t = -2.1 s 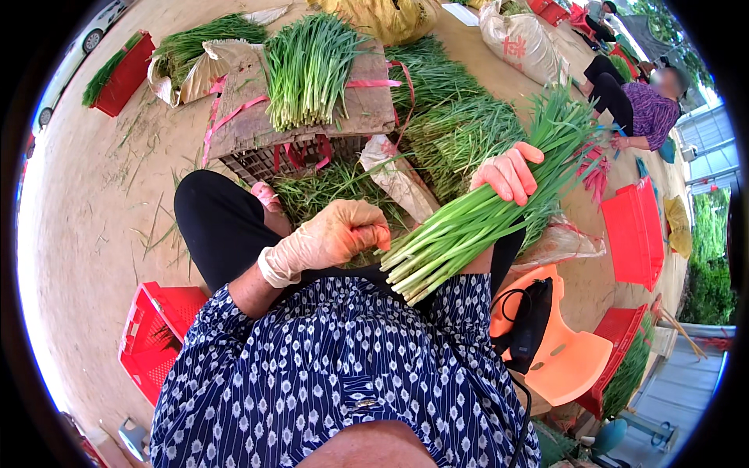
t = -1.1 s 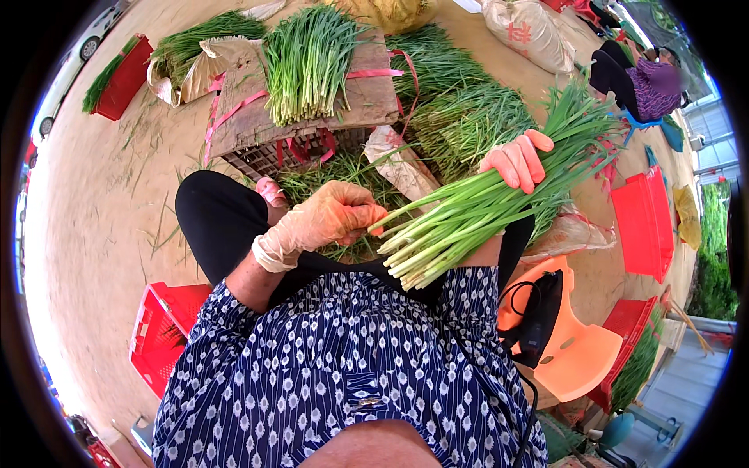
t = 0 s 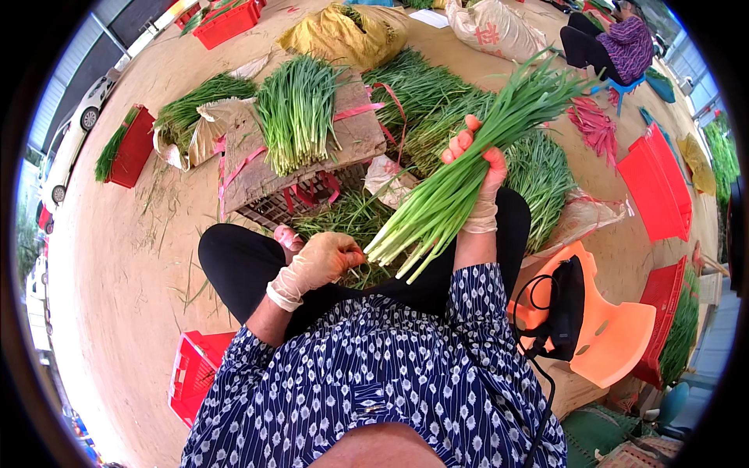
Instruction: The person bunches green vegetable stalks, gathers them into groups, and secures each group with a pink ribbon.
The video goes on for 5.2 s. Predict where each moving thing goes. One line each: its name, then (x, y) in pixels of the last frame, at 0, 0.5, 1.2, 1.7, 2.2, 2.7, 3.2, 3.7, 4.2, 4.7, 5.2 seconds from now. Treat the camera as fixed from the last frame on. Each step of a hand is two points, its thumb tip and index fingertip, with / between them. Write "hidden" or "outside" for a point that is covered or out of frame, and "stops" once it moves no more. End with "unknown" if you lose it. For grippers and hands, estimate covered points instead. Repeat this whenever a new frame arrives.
bunch of green vegetable stalks: (468, 170) (406, 109) (378, 149) (392, 153) (401, 159) (420, 149) (427, 168) (426, 178) (428, 181) (431, 193) (435, 189)
left hand: (360, 253)/(358, 250) (419, 191)/(403, 150) (387, 163)/(400, 166) (365, 138)/(359, 143) (362, 146)/(365, 150) (366, 176)/(375, 176) (430, 178)/(419, 173) (421, 152)/(414, 145) (381, 161)/(387, 170) (424, 186)/(415, 181) (325, 208)/(322, 200)
right hand: (487, 147)/(468, 118) (403, 130)/(402, 116) (380, 230)/(376, 215) (404, 228)/(396, 201) (413, 236)/(402, 209) (433, 246)/(438, 220) (473, 246)/(484, 218) (478, 256)/(489, 219) (478, 257)/(492, 218) (480, 258)/(492, 219) (489, 269)/(509, 228)

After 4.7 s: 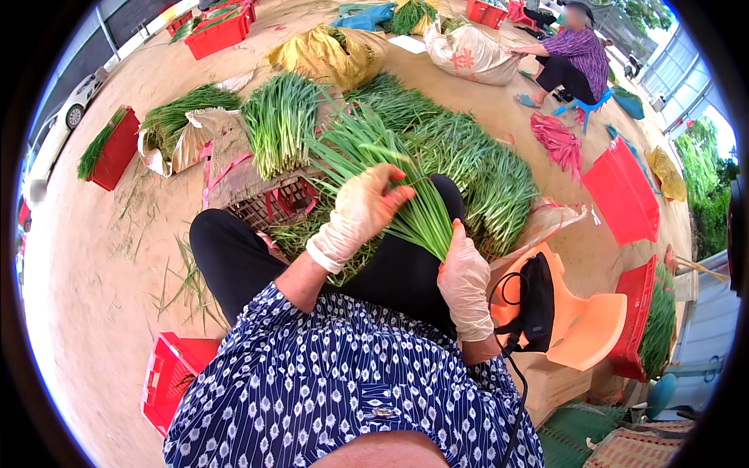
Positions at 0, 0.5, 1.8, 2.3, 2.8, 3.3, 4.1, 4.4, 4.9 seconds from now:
bunch of green vegetable stalks: (407, 197) (411, 193) (430, 198) (433, 192) (434, 189) (429, 186) (427, 185) (430, 183) (436, 184)
left hand: (402, 186)/(394, 182) (310, 207)/(307, 200) (354, 208)/(347, 202) (335, 169)/(340, 173) (371, 171)/(372, 172) (339, 162)/(335, 159) (373, 165)/(369, 162) (326, 151)/(320, 145) (320, 122)/(327, 128)
right hand: (452, 256)/(463, 219) (462, 268)/(479, 226) (479, 276)/(487, 254) (473, 278)/(478, 258) (469, 275)/(476, 257) (466, 272)/(473, 255) (465, 272)/(472, 256) (470, 277)/(474, 255) (474, 282)/(476, 258)

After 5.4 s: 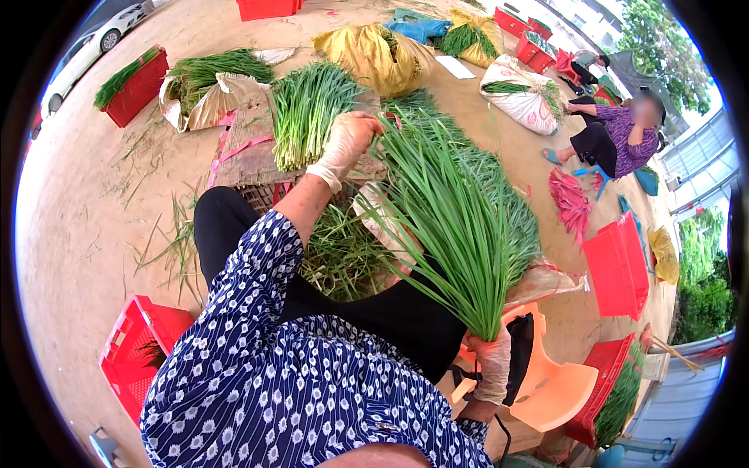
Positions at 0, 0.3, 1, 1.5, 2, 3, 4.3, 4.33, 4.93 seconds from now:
bunch of green vegetable stalks: (461, 234) (462, 244) (456, 252) (449, 249) (450, 259) (442, 263) (451, 253) stops
left hand: (372, 122)/(375, 127) (351, 127)/(350, 128) (321, 106)/(330, 122) (353, 128)/(357, 134) (395, 161)/(408, 158) (430, 110)/(437, 129) (399, 189)/(391, 202) (394, 178)/(389, 197) (355, 168)/(356, 187)
right hand: (470, 337)/(476, 317) (481, 352)/(486, 334) (480, 348)/(488, 334) (479, 347)/(488, 330) (479, 345)/(489, 329) (484, 344)/(493, 328) (477, 341)/(485, 327) stops

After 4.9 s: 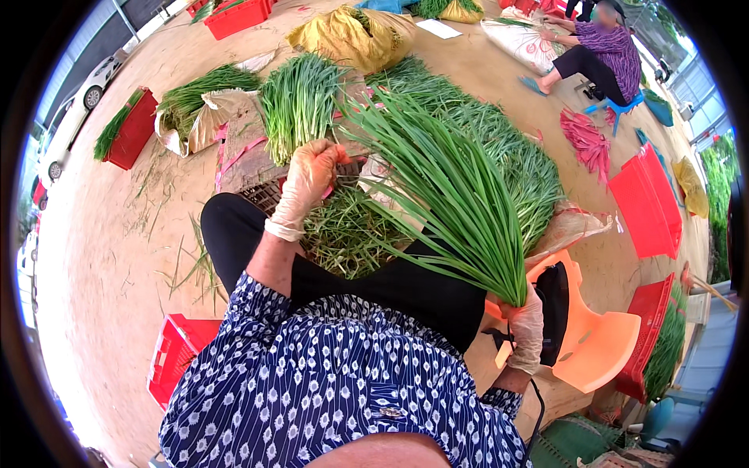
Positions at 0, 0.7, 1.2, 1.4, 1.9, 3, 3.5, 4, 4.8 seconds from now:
bunch of green vegetable stalks: (463, 206) (465, 207) (464, 204) (468, 205) (490, 198) (406, 121) (401, 129) (388, 131) (365, 142)
left hand: (338, 144)/(344, 161) (387, 228)/(369, 230) (362, 182)/(367, 178) (426, 264)/(408, 251) (333, 162)/(319, 124) (371, 210)/(393, 190) (397, 211)/(392, 180) (335, 121)/(334, 108) (334, 111)/(334, 92)
right hand: (502, 297)/(508, 283) (500, 294)/(505, 281) (495, 296)/(502, 283) (494, 295)/(502, 283) (485, 302)/(491, 283) (420, 144)/(380, 116) (370, 172)/(370, 135) (368, 185)/(366, 162) (362, 204)/(359, 185)

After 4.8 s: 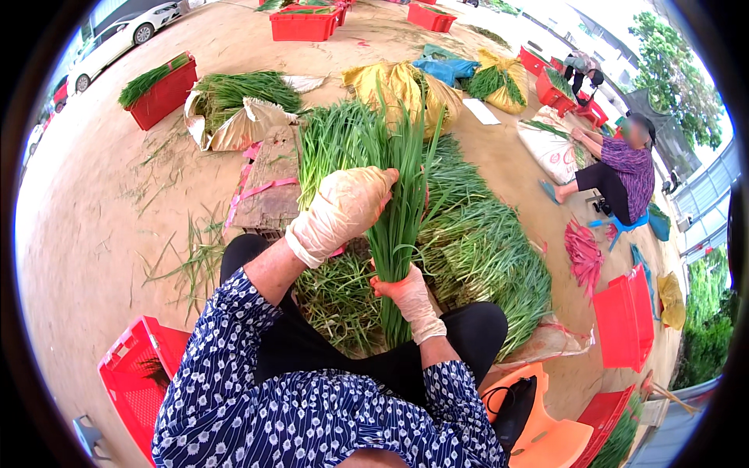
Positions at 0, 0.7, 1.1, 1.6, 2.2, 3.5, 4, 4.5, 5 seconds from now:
bunch of green vegetable stalks: (396, 225) (398, 212) (397, 201) (414, 217) (393, 212) (352, 232) (332, 227) stops
left hand: (386, 196)/(392, 175) (356, 140)/(349, 171) (415, 240)/(420, 224) (386, 178)/(374, 171) (339, 103)/(333, 92) (288, 166)/(298, 157) (190, 170)/(195, 163) (253, 185)/(258, 183) (233, 174)/(238, 172)
right hand: (374, 283)/(376, 264) (378, 267)/(383, 252) (379, 263)/(388, 248) (391, 264)/(395, 249) (385, 286)/(387, 270) (371, 291)/(372, 273) (359, 284)/(359, 269) (360, 287)/(360, 271) (361, 290)/(362, 275)

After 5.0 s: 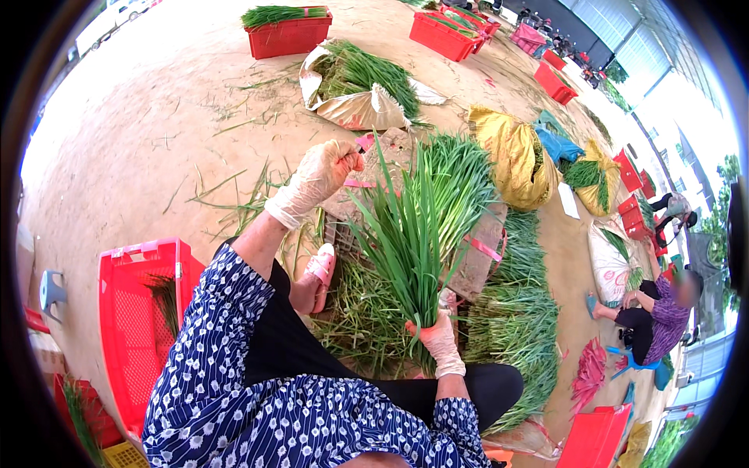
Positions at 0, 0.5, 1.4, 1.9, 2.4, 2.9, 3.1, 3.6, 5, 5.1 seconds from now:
bunch of green vegetable stalks: (412, 257) (408, 255) (402, 260) (400, 261) (400, 261) (402, 262) (401, 264) (398, 263) (370, 268) (371, 270)
left hand: (353, 163)/(358, 163) (360, 162)/(370, 153) (371, 200)/(367, 196) (368, 194)/(369, 196) (372, 194)/(375, 198) (351, 182)/(363, 157) (369, 209)/(370, 205) (376, 197)/(376, 198) (376, 188)/(382, 174) (379, 183)/(382, 181)
right hand: (408, 324)/(415, 311) (405, 326)/(412, 311) (401, 328)/(409, 315) (401, 330)/(407, 315) (401, 331)/(407, 316) (402, 333)/(407, 318) (402, 337)/(407, 323) (397, 335)/(404, 321) (392, 330)/(402, 310) (392, 332)/(402, 312)

